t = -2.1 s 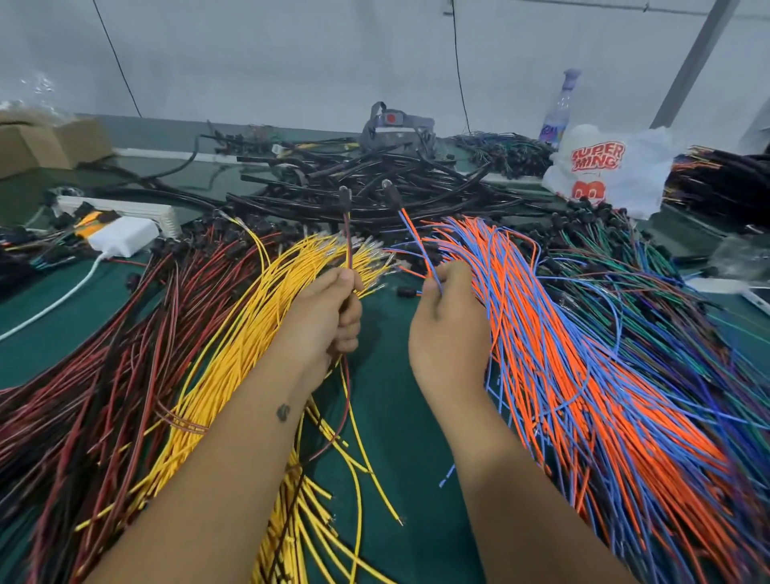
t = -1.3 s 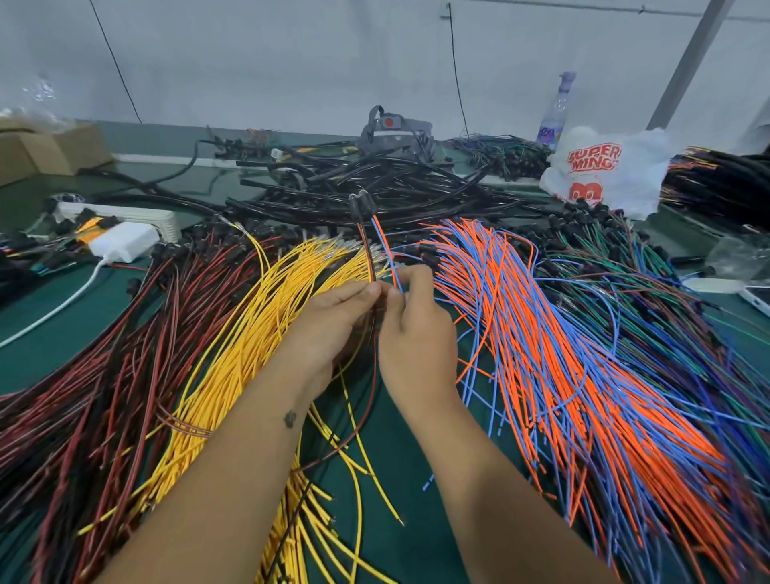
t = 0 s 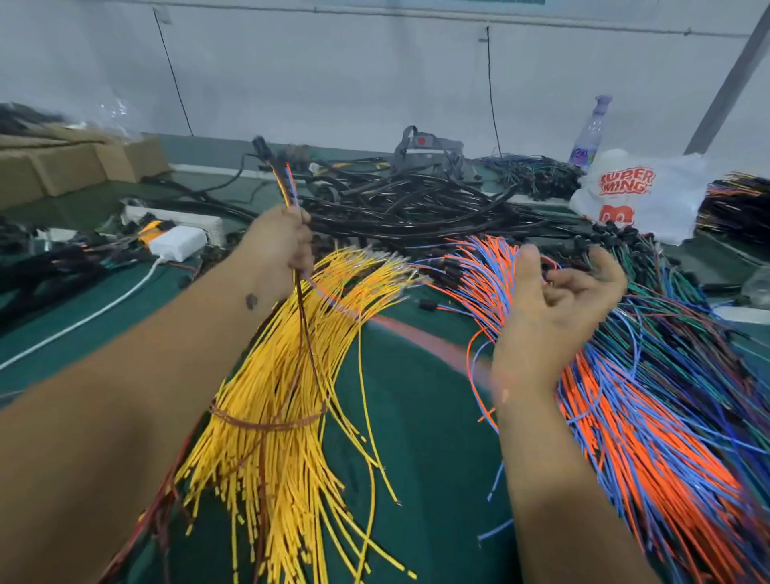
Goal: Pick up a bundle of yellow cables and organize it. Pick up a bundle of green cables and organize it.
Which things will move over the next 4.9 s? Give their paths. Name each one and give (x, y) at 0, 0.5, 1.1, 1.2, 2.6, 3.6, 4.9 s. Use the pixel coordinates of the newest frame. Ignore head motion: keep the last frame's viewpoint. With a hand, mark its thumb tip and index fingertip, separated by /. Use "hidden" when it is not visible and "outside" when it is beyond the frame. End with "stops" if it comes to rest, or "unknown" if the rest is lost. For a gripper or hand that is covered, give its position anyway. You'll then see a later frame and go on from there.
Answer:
bundle of multicolored wires with connectors: (296, 247) (346, 222) (467, 332) (473, 334) (467, 330) (462, 335) (459, 332)
left hand: (298, 221)/(304, 218) (353, 147)/(362, 160) (479, 297)/(488, 319) (485, 296)/(488, 318) (474, 292)/(491, 316) (471, 293)/(489, 315) (461, 292)/(481, 308)
right hand: (532, 250)/(582, 247) (378, 281)/(368, 283) (565, 268)/(562, 285) (585, 278)/(581, 287) outside (708, 271)/(706, 284) (683, 287)/(695, 299)

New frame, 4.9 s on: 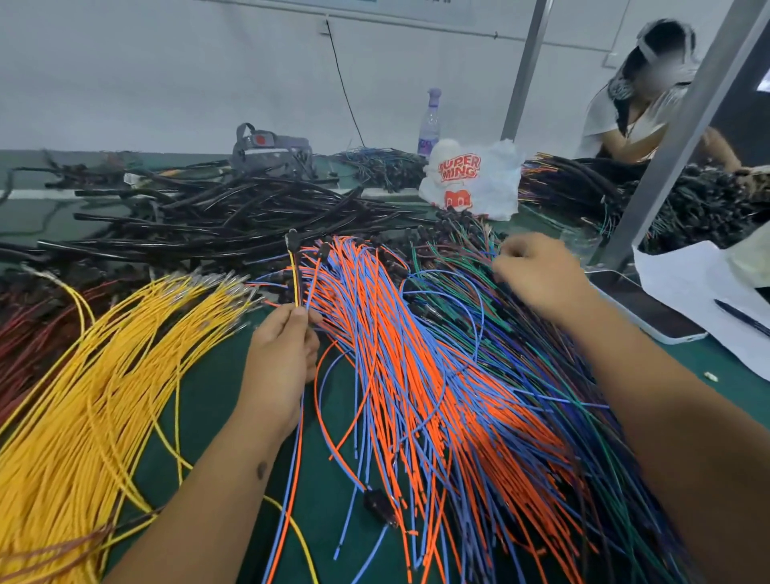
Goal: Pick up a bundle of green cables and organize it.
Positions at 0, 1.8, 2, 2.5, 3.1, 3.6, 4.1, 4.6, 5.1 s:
bundle of multicolored wires with connectors: (301, 355) (309, 354) (309, 354) (275, 387) (163, 394) (192, 365) (198, 354) (220, 349) (222, 343)
left hand: (298, 309)/(320, 323) (313, 312)/(334, 331) (313, 312)/(333, 333) (284, 307)/(300, 314) (143, 319)/(159, 323) (184, 305)/(208, 309) (203, 316)/(220, 339) (223, 324)/(231, 355) (224, 326)/(248, 350)
right hand: (501, 265)/(512, 274) (505, 254)/(523, 258) (515, 233)/(525, 256) (510, 11)/(474, 17) (252, 310)/(217, 315) (215, 306)/(192, 316) (217, 305)/(207, 343) (236, 302)/(232, 335) (213, 305)/(237, 343)

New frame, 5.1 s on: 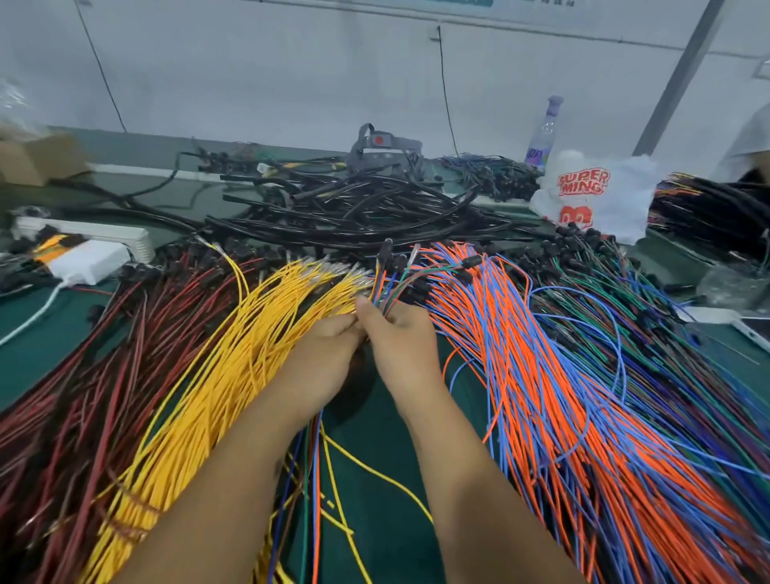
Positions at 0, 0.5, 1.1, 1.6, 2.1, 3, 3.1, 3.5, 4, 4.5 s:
bundle of multicolored wires with connectors: (361, 331) (340, 349) (430, 283) (459, 295) (453, 294) (449, 298) (448, 298) (448, 299) (432, 309) (453, 298)
left hand: (365, 315)/(389, 343) (360, 334)/(374, 356) (291, 316)/(276, 335) (344, 331)/(352, 327) (320, 311)/(329, 344) (319, 309)/(323, 311) (312, 306)/(317, 310) (235, 282)/(259, 278) (233, 270)/(300, 272) (289, 292)/(293, 283)
right hand: (357, 294)/(370, 333) (393, 277)/(405, 321) (505, 271)/(496, 296) (362, 307)/(357, 320) (379, 295)/(361, 304) (353, 310)/(348, 304) (353, 308)/(349, 304) (362, 306)/(359, 302) (324, 320)/(315, 314) (351, 304)/(348, 298)

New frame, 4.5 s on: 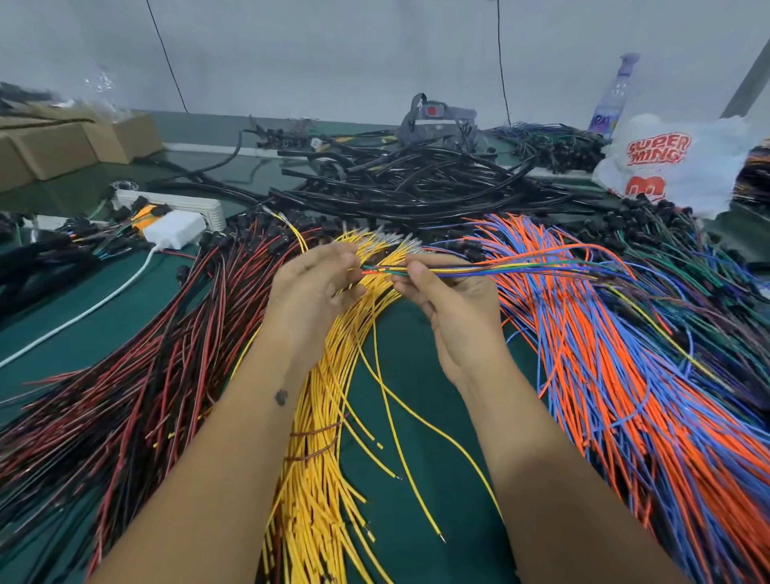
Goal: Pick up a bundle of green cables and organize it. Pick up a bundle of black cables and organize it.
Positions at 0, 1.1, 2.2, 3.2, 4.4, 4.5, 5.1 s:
bundle of multicolored wires with connectors: (511, 265) (516, 258) (520, 258) (521, 259) (579, 270) (570, 268) (522, 262)
black plastic sleeve tube: hidden hidden hidden hidden (444, 147) (432, 141) (275, 294)
left hand: (352, 256)/(356, 248) (371, 276)/(375, 267) (373, 271)/(380, 266) (377, 275)/(369, 254) (475, 152)/(480, 141) (494, 141)/(501, 125) (357, 265)/(365, 246)
right hand: (409, 269)/(407, 262) (416, 267)/(415, 262) (411, 264)/(411, 259) (405, 269)/(404, 265) (433, 267)/(432, 270) (436, 271)/(437, 268) (420, 269)/(420, 263)

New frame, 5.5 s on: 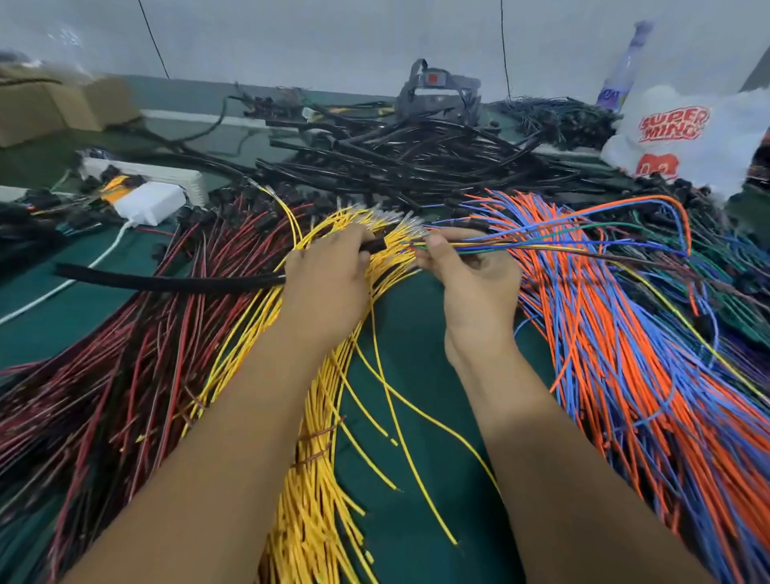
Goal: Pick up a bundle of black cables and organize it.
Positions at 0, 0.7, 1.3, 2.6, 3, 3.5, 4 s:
bundle of multicolored wires with connectors: (541, 240) (542, 240) (537, 237) (536, 234) (533, 227) (523, 232) (518, 232)
black plastic sleeve tube: (223, 284) (244, 274) (253, 282) (257, 273) (242, 268) (258, 274) (259, 278)
left hand: (360, 246)/(368, 236) (391, 261)/(399, 250) (390, 252)/(391, 254) (395, 259)/(405, 255) (400, 267)/(408, 252) (397, 263)/(396, 271) (399, 267)/(381, 280)
right hand: (433, 240)/(432, 235) (436, 243)/(434, 239) (427, 247)/(422, 245) (421, 250)/(417, 245) (414, 253)/(414, 246) (413, 249)/(423, 243) (408, 249)/(412, 242)

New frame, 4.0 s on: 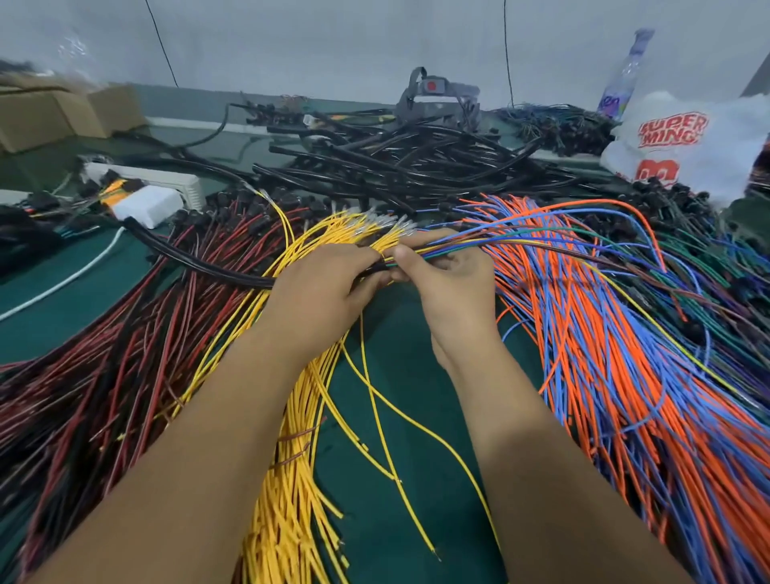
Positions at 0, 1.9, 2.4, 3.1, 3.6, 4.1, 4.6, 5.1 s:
bundle of multicolored wires with connectors: (505, 235) (517, 256) (511, 269) (517, 265) (505, 261) (489, 263) (483, 250) (473, 256)
black plastic sleeve tube: (247, 281) (251, 287) (246, 296) (209, 289) (253, 285) (254, 278) (244, 276) (250, 283)
left hand: (388, 270)/(370, 283) (392, 272)/(374, 283) (400, 268)/(377, 278) (387, 268)/(375, 254) (408, 274)/(394, 270) (402, 265)/(392, 277) (391, 261)/(396, 249) (395, 269)/(407, 250)
right hand: (397, 252)/(400, 245) (461, 221)/(422, 254) (442, 224)/(414, 232) (526, 218)/(483, 253) (452, 219)/(418, 254) (416, 236)/(412, 255) (410, 247)/(410, 254) (410, 246)/(419, 251)

